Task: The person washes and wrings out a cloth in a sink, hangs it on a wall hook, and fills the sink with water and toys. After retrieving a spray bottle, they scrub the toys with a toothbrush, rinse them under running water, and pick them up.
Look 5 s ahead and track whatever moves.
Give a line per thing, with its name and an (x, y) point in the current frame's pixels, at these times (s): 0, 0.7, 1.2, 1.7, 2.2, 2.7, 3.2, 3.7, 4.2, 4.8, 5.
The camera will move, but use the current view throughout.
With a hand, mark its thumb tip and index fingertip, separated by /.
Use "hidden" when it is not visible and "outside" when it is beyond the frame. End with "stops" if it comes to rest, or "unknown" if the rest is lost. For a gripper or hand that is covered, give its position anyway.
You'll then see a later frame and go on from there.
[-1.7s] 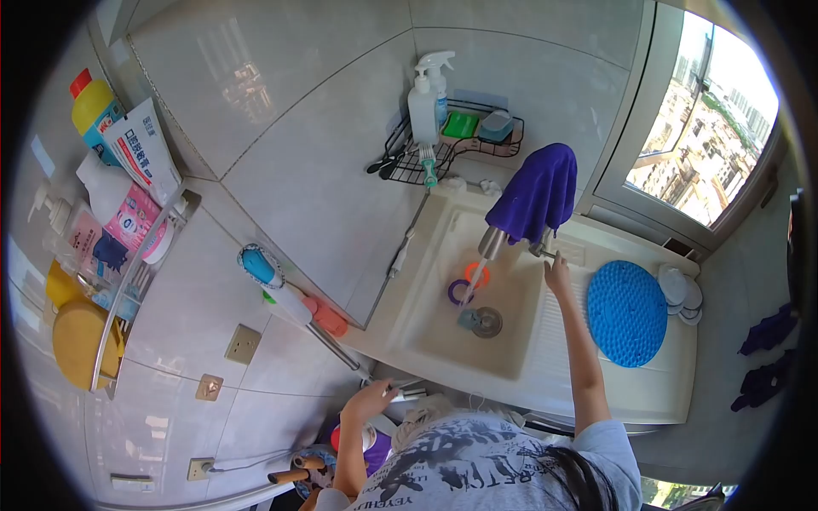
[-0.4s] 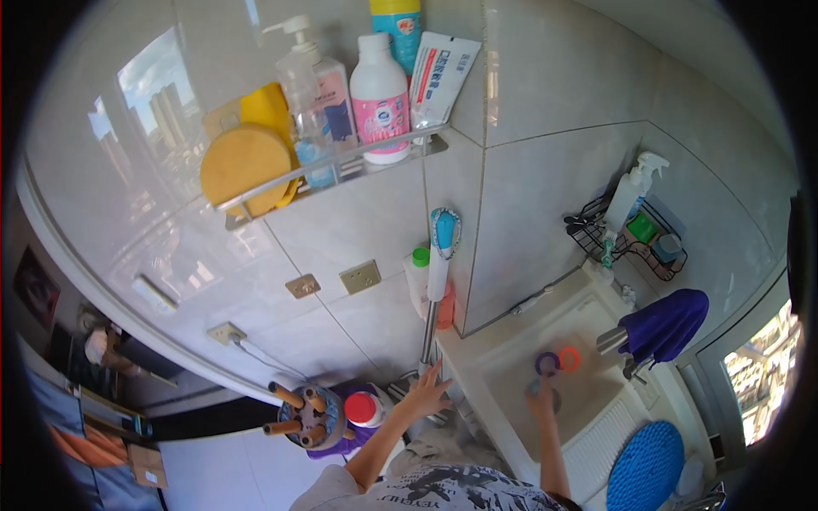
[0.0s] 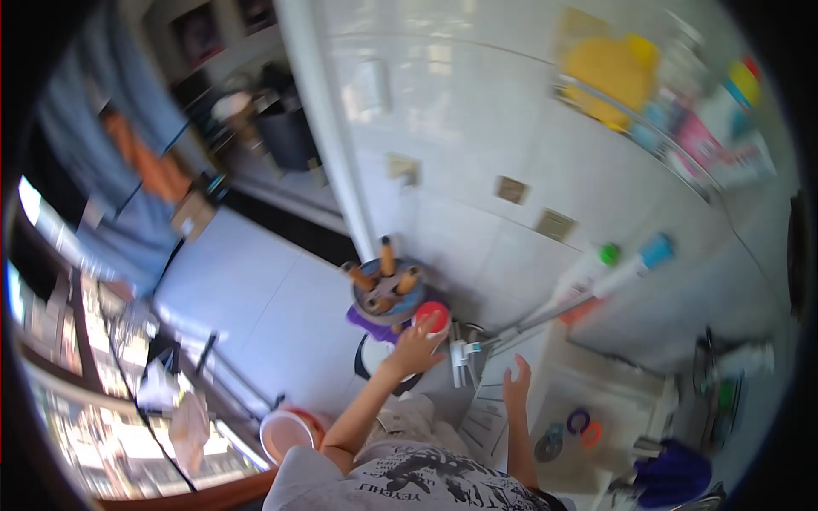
white spray bottle: hidden hidden hidden hidden hidden hidden hidden (208, 170) (217, 144) (194, 169) (186, 182)
left hand: (438, 357)/(440, 331) (203, 321)/(201, 315) (140, 187)/(135, 182) (141, 198)/(131, 206) (166, 136)/(156, 137) (172, 159)/(165, 164) (202, 159)/(200, 166) (212, 151)/(212, 155) (202, 139)/(202, 142) stops
right hand: (507, 371)/(517, 357) (255, 269)/(254, 265) (157, 147)/(164, 132) (195, 118)/(192, 111) (222, 109)/(223, 105) (212, 133)/(212, 134) (206, 157)/(204, 158) (207, 165)/(206, 165) (216, 142)/(211, 145) (194, 167)/(191, 172) (186, 180)/(183, 182)

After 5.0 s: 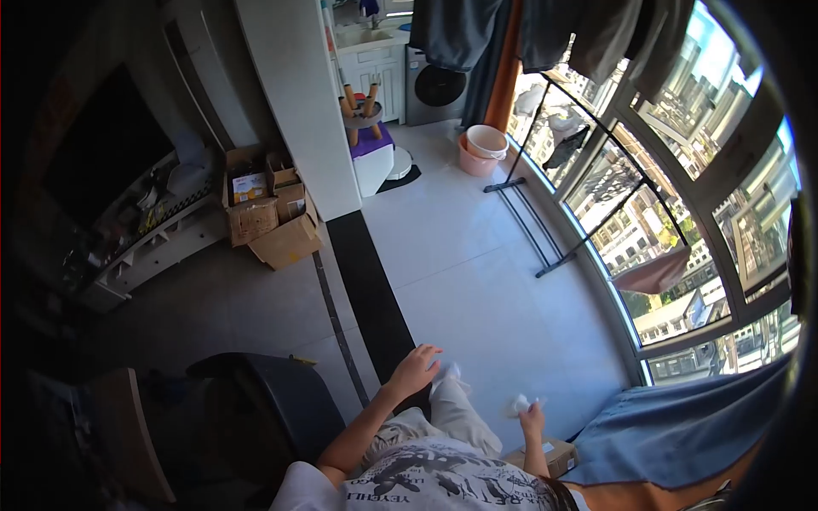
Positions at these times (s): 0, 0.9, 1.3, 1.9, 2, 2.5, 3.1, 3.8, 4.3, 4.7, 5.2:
white spray bottle: (521, 408) (379, 114) (418, 68) (418, 32) (415, 25) (400, 24) (392, 24) stops
left hand: (439, 363)/(441, 350) (386, 127)/(379, 116) (423, 77)/(418, 74) (400, 47)/(396, 53) (389, 54)/(387, 58) (370, 48)/(370, 52) (370, 40)/(370, 44) (366, 38)/(361, 37) stops
right hand: (522, 412)/(529, 410) (388, 106)/(387, 101) (414, 64)/(425, 55) (414, 30)/(413, 28) (409, 24)/(408, 23) (391, 24)/(390, 25) (382, 25)/(382, 27) stops

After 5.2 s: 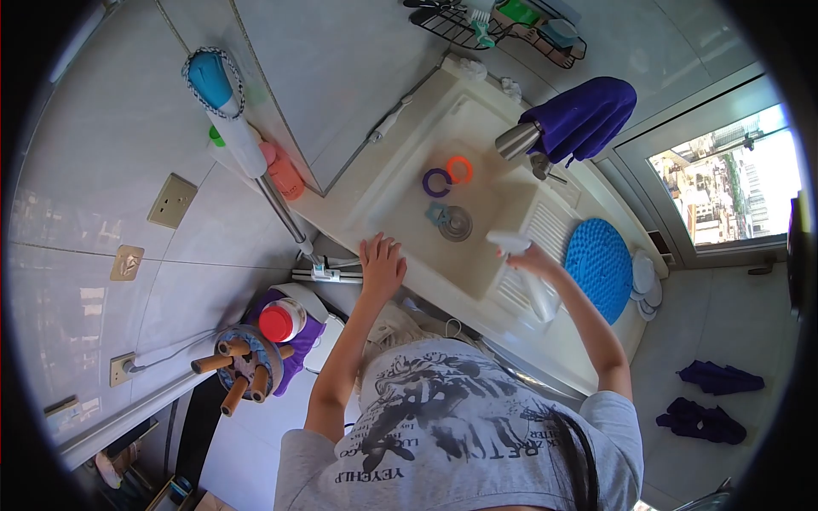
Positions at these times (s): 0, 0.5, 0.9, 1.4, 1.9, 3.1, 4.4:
white spray bottle: (532, 277) (539, 268) (539, 275) (527, 285) (552, 272) (554, 294) (226, 509)
right hand: (510, 260)/(501, 247) (528, 243)/(522, 230) (518, 251)/(514, 243) (514, 274)/(508, 264) (548, 248)/(544, 239) (536, 272)/(531, 260) outside/(209, 510)

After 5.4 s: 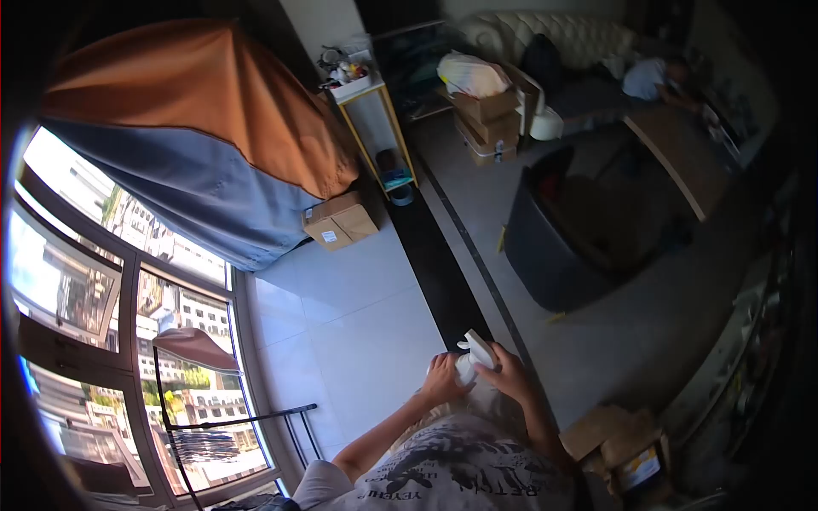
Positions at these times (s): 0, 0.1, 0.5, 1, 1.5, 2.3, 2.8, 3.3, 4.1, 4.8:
white spray bottle: (470, 362) (457, 302) (428, 141) (324, 45) (247, 49) (361, 118) (367, 95) (368, 95) (381, 149) (384, 155)
left hand: (470, 383)/(457, 352) (464, 347)/(451, 317) (458, 213)/(442, 189) (362, 171)/(349, 179) (333, 173)/(329, 182) (360, 157)/(353, 168) (397, 133)/(381, 134) (408, 145)/(396, 143) (404, 235)/(396, 248) (428, 251)/(427, 259)
right hand: (478, 367)/(483, 344) (468, 337)/(469, 301) (429, 187)/(422, 171) (322, 53)/(315, 43) (242, 46)/(233, 40) (356, 144)/(354, 145) (386, 136)/(376, 129) (388, 123)/(386, 127) (397, 145)/(399, 151) (390, 146)/(396, 147)

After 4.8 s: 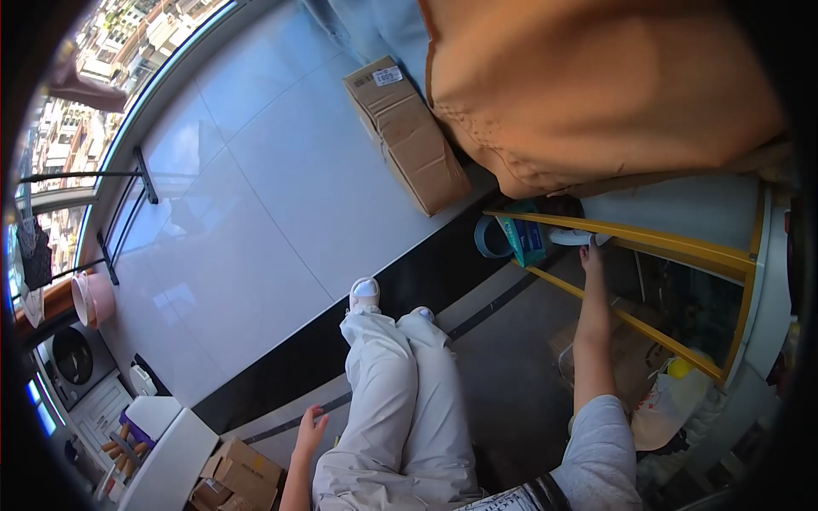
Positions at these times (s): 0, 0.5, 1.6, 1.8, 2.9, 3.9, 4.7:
white spray bottle: (571, 236) (584, 273) hidden hidden hidden hidden hidden
left hand: (327, 417)/(319, 407) (247, 508)/(256, 496) unknown
right hand: (591, 233)/(589, 239) (464, 375)/(467, 368) (119, 377)/(121, 379) (94, 371)/(97, 371) (64, 343)/(68, 342) (90, 430)/(92, 433) (102, 468)/(102, 469)

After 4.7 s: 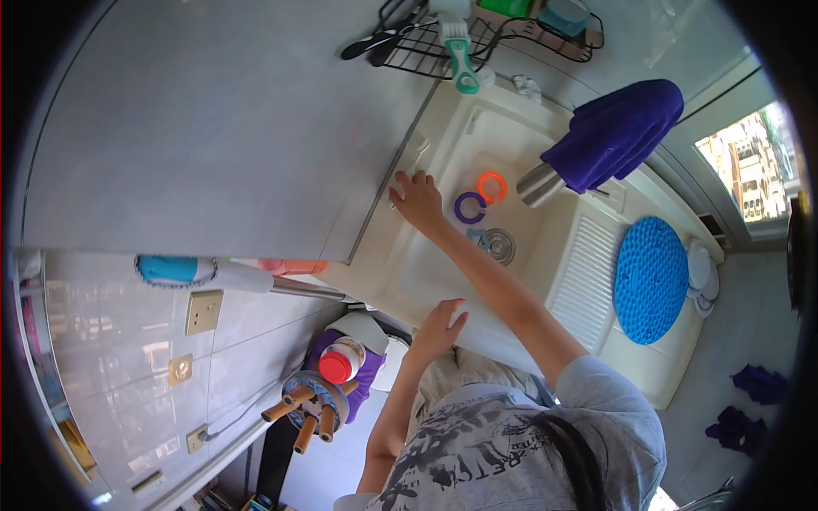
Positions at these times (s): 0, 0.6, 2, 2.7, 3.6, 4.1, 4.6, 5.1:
white toothbrush: (399, 187) hidden hidden (476, 245) (479, 231) (475, 236) (476, 242) (492, 249)
light blue star-shaped toy: (477, 239) (477, 239) hidden (478, 218) (485, 228) (494, 231) (492, 236) (492, 223)
left hand: (466, 317)/(462, 302) (474, 300)/(472, 288) (466, 262)/(478, 253) (464, 196)/(486, 194) (462, 193)/(498, 202) (479, 190)/(524, 209) (477, 191)/(521, 222) (472, 178)/(520, 210)
right hand: (394, 192)/(401, 178) (508, 233)/(511, 228) (511, 255)/(516, 244) (490, 271)/(491, 248) (500, 267)/(500, 241) (508, 268)/(506, 244) (514, 274)/(508, 251) (529, 278)/(525, 252)

